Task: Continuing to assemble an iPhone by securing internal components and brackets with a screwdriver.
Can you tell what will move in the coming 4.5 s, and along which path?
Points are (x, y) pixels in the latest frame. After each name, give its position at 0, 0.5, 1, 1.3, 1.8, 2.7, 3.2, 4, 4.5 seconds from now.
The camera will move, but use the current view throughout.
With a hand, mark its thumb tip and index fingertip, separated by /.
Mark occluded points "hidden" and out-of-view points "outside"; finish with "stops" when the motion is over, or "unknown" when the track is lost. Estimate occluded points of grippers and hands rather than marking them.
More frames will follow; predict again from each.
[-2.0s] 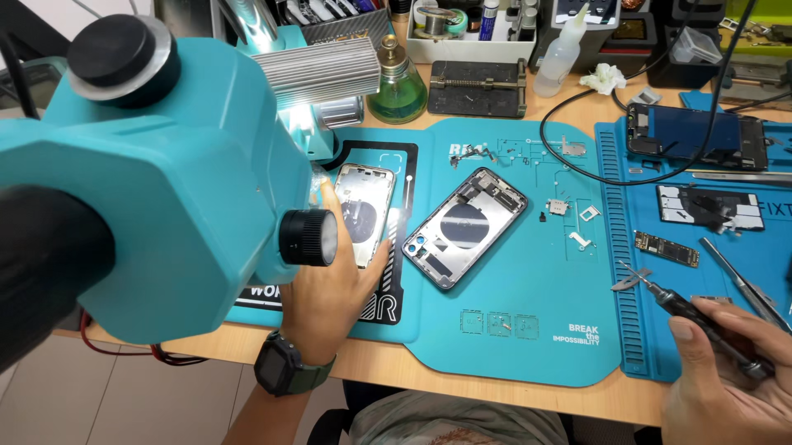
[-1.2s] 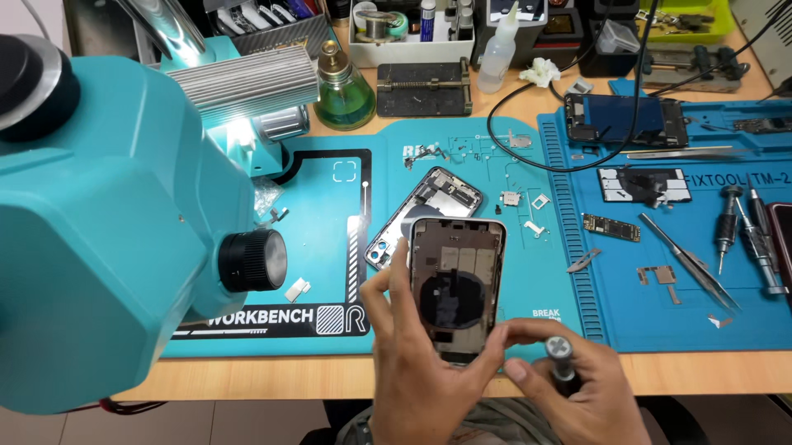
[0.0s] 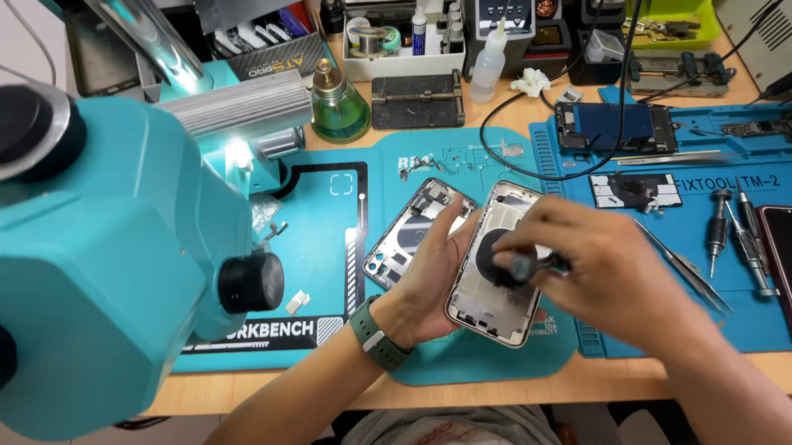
gold iPhone rear housing: (504, 263) (502, 271) (494, 282) (492, 286) (493, 292) (484, 270) (476, 252) (471, 252) (427, 207)
black and silver precision screwdriver: (535, 266) (499, 308) (491, 326) (489, 322) (485, 320) (500, 306) (481, 304) (546, 287) (576, 230)
left hand: (464, 196)/(532, 216) (454, 201)/(530, 220) (449, 208)/(520, 221) (454, 210)/(520, 226) (457, 215)/(522, 235) (431, 205)/(509, 217) (412, 200)/(495, 192) (403, 196)/(488, 195) (330, 171)/(441, 148)
right hand: (508, 271)/(501, 259) (494, 290)/(472, 276) (481, 306)/(465, 296) (476, 303)/(462, 299) (510, 301)/(459, 299) (509, 298)/(475, 269) (448, 299)/(457, 262) (509, 272)/(508, 255) (535, 245)/(538, 239)

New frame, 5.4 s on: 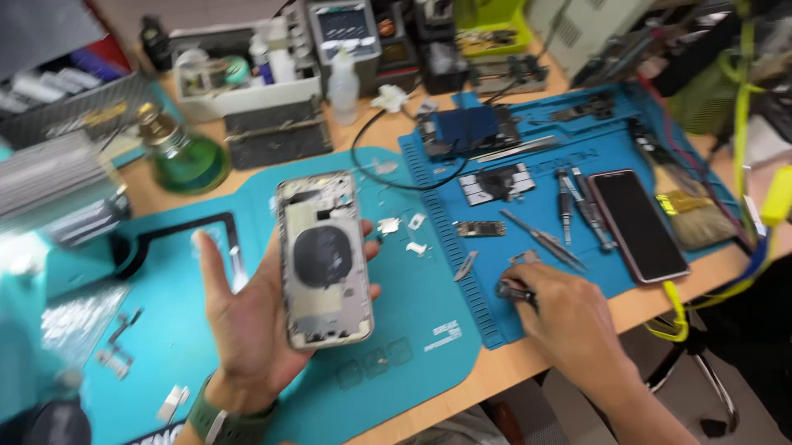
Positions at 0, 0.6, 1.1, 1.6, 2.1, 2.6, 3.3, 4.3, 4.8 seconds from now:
gold iPhone rear housing: (324, 261) (312, 279) (314, 274) (310, 268) (315, 269) (317, 271) (316, 269) (308, 268) (308, 267)
black and silver precision screwdriver: (517, 293) (504, 283) (457, 277) (387, 268) (376, 301) (371, 311) (365, 306) (371, 310) (356, 302)
left hand: (198, 245)/(324, 202) (190, 267)/(307, 215) (199, 255)/(321, 213) (252, 248)/(332, 222) (258, 248)/(335, 221) (260, 250)/(337, 224) (259, 249)/(335, 222) (250, 256)/(331, 227) (254, 255)/(327, 225)
right hand: (515, 304)/(507, 291) (500, 302)/(503, 277) (537, 219)/(541, 241) (396, 287)/(403, 262) (382, 321)/(386, 304) (376, 334)/(375, 315) (366, 328)/(369, 309) (383, 324)/(383, 288) (361, 331)/(347, 302)

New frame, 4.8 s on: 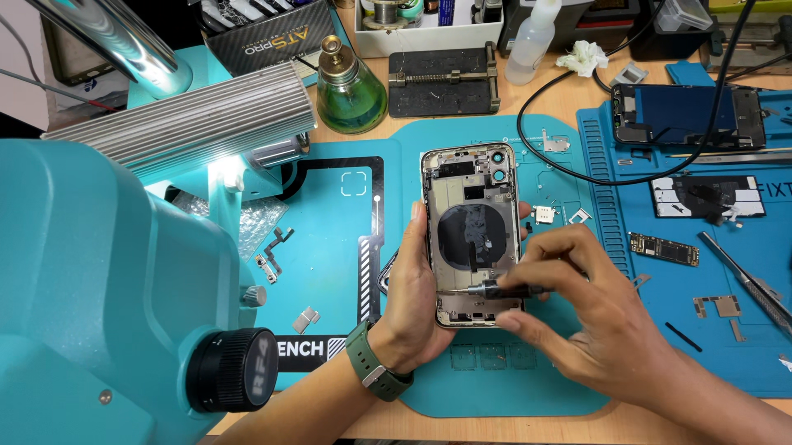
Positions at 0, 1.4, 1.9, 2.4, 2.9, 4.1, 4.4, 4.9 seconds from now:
gold iPhone rear housing: (471, 236) (468, 234) (458, 225) (466, 231) (467, 231) (466, 229) (464, 228) (456, 223)
black and silver precision screwdriver: (514, 290) (510, 292) (518, 280) (509, 289) (509, 288) (510, 278) (514, 283) (530, 272)
left hand: (422, 208)/(504, 194) (418, 205)/(500, 191) (407, 200)/(481, 180) (414, 202)/(491, 184) (416, 202)/(494, 187) (416, 203)/(496, 187) (413, 203)/(488, 184) (405, 200)/(478, 180)
right hand: (510, 324)/(502, 286) (510, 308)/(490, 284) (518, 302)/(509, 275) (504, 309)/(492, 281) (504, 308)/(493, 280) (500, 310)/(509, 265) (506, 306)/(512, 283) (537, 299)/(530, 250)

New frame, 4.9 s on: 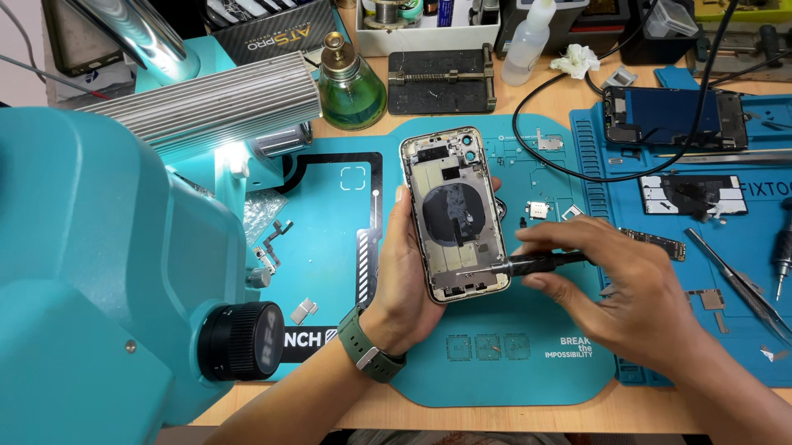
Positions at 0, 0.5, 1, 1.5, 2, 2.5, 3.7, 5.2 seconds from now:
gold iPhone rear housing: (454, 215) (484, 232) (423, 195) (421, 194) (482, 234) (486, 240) (484, 243) (480, 237)
black and silver precision screwdriver: (526, 263) (495, 308) (550, 250) (570, 226) (531, 257) (518, 279) (521, 277) (518, 270)
left hand: (405, 192)/(477, 174) (440, 205)/(512, 202) (370, 180)/(439, 147) (367, 179)/(433, 146) (437, 201)/(514, 191) (441, 202)/(514, 194) (440, 214)/(505, 215) (438, 207)/(508, 197)
right hand: (532, 290)/(526, 242) (507, 286)/(475, 292) (540, 274)/(532, 256) (565, 256)/(563, 225) (545, 274)/(554, 260) (518, 294)/(520, 284) (523, 281)/(542, 230) (521, 281)/(557, 241)

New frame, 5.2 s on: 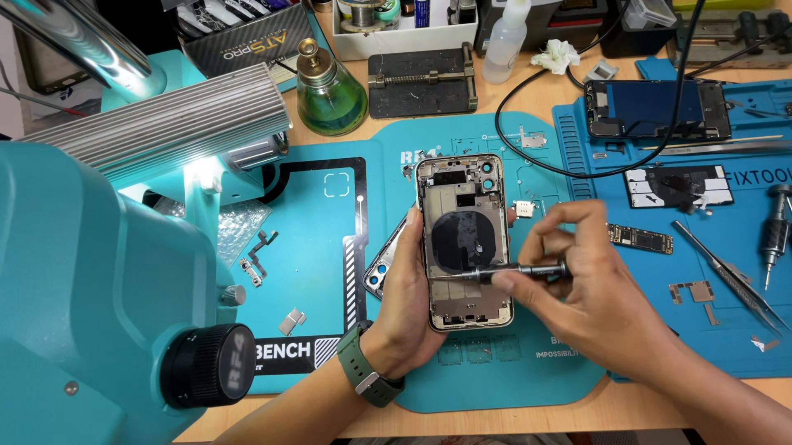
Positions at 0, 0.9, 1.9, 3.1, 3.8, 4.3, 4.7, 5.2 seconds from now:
gold iPhone rear housing: (464, 242) (457, 237) (473, 245) (411, 206) (495, 273) stops
black and silver precision screwdriver: (505, 273) (506, 267) (502, 318) (540, 258) (509, 363) (511, 372) (514, 364) (513, 373)
left hand: (419, 214)/(490, 200) (410, 210)/(484, 194) (425, 215)/(506, 215) (356, 191)/(421, 157) (441, 223)/(516, 228) (449, 224)/(511, 249) (448, 222)/(506, 250) (445, 221)/(517, 239)
right hand: (507, 284)/(542, 242) (503, 290)/(506, 271) (489, 303)/(468, 289) (533, 277)/(514, 265) (478, 315)/(457, 305) (475, 327)/(470, 321) (475, 332)/(479, 322) (477, 338)/(456, 317)

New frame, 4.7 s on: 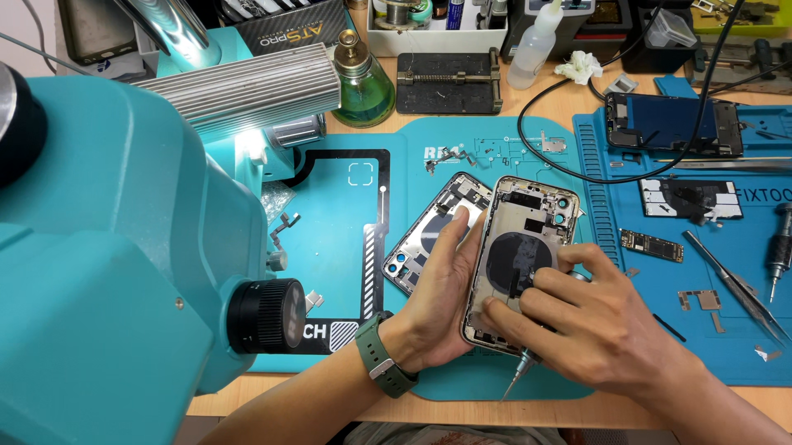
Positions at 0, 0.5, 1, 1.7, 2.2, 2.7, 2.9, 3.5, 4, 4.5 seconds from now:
black and silver precision screwdriver: (532, 352) (530, 361) (519, 349) (515, 334) (511, 341) (511, 345) (509, 346) (515, 320) (502, 322) (508, 314)
left hand: (474, 212)/(531, 240) (471, 211)/(541, 232) (478, 210)/(533, 228) (468, 210)/(530, 223) (465, 209)/(538, 214) (464, 208)/(538, 213) (473, 211)/(546, 227) (464, 207)/(530, 215) (465, 209)/(525, 218) (461, 209)/(522, 210)
right hand: (494, 320)/(498, 310) (495, 326)/(477, 304) (502, 305)/(487, 306) (496, 302)/(486, 289) (498, 292)/(485, 301) (483, 307)/(490, 311) (494, 301)/(492, 313) (500, 279)/(498, 280) (495, 296)/(483, 296) (519, 294)/(493, 287)

